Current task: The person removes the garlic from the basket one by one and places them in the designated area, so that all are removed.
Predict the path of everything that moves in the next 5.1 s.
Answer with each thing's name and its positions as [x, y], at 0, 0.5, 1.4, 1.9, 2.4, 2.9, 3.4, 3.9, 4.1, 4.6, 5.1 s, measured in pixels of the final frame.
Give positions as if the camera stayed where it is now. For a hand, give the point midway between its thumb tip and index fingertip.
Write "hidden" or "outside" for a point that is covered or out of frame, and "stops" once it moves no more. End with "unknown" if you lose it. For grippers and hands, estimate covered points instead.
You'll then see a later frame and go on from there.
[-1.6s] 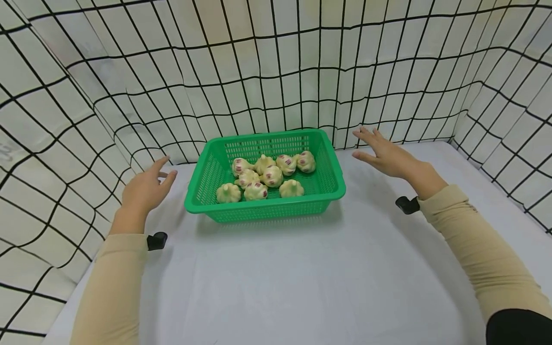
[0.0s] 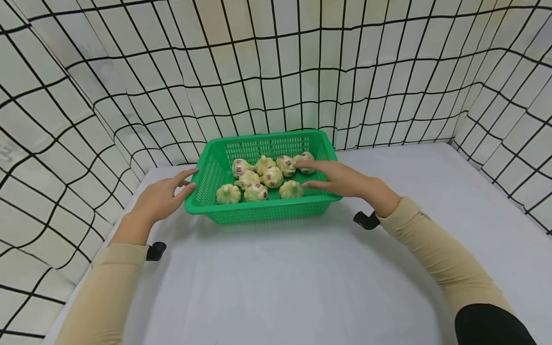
pale garlic bulb: [291, 191] [291, 191] [289, 190] [290, 189] [291, 183] [296, 172] [306, 162] [321, 156] [331, 153] [354, 148] [373, 146]
right hand: [289, 177] [280, 187] [280, 190] [278, 190] [280, 183] [286, 172] [295, 163] [312, 157] [322, 154] [344, 149] [362, 146]

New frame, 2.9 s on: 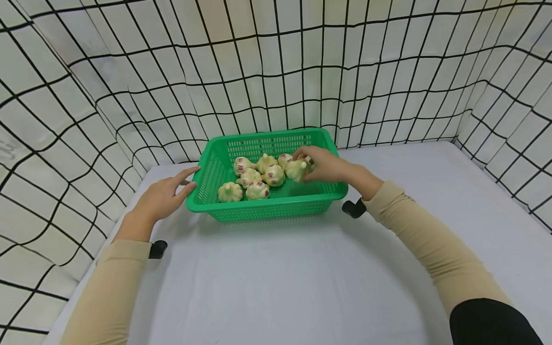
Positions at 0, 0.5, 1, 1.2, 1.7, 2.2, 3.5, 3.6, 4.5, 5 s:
pale garlic bulb: [298, 171] [308, 160] [323, 154] [333, 152] [357, 147] [375, 145] [398, 152] [399, 153] [401, 159] [401, 157]
right hand: [287, 171] [297, 162] [314, 155] [324, 153] [346, 148] [364, 145] [388, 151] [389, 151] [394, 154] [396, 155]

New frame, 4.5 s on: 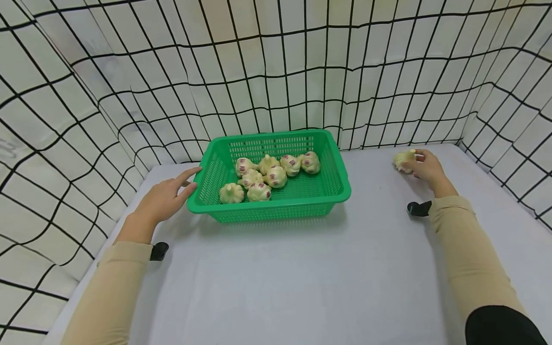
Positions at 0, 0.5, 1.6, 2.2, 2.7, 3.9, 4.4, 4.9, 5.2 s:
right hand: [398, 156] [399, 157] [403, 145] [378, 137] [355, 136] [306, 150] [296, 158] [293, 161] [292, 161]

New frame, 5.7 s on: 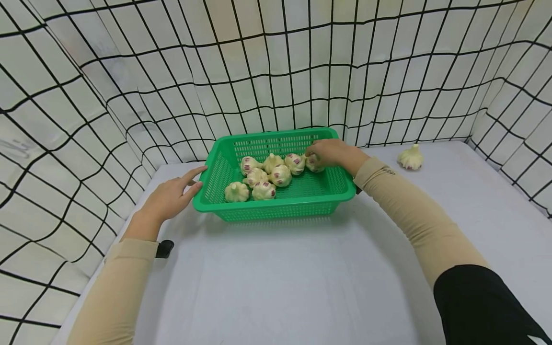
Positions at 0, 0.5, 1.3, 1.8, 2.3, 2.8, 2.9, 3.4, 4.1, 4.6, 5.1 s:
long-stemmed garlic bulb: [315, 163] [316, 166] [316, 164] [314, 158] [313, 155] [315, 153] [316, 153] [323, 150] [343, 150] [363, 148] [384, 146]
right hand: [298, 162] [301, 167] [301, 165] [301, 160] [303, 157] [307, 156] [309, 155] [318, 153] [338, 154] [358, 154] [379, 149]

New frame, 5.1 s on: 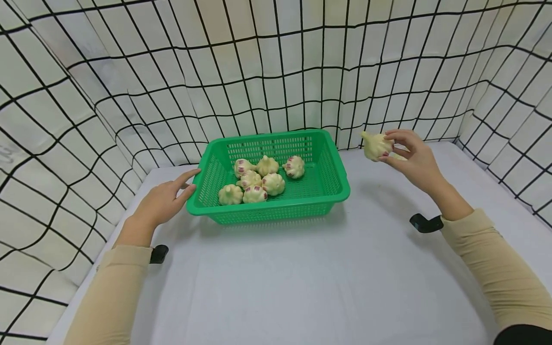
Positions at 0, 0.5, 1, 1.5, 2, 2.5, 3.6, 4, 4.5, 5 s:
long-stemmed garlic bulb: [376, 147] [398, 144] [413, 145] [425, 148] [432, 148] [433, 149] [432, 160] stops
right hand: [372, 150] [390, 145] [406, 147] [415, 149] [421, 147] [420, 147] [420, 157] [423, 159] [423, 160] [427, 158]

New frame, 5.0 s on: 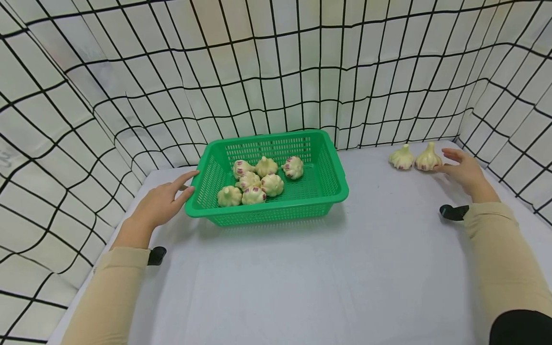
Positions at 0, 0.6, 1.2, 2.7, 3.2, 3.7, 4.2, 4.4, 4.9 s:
right hand: [427, 158] [427, 144] [404, 136] [321, 111] [300, 107] [279, 127] [276, 150] [277, 156] [277, 164]

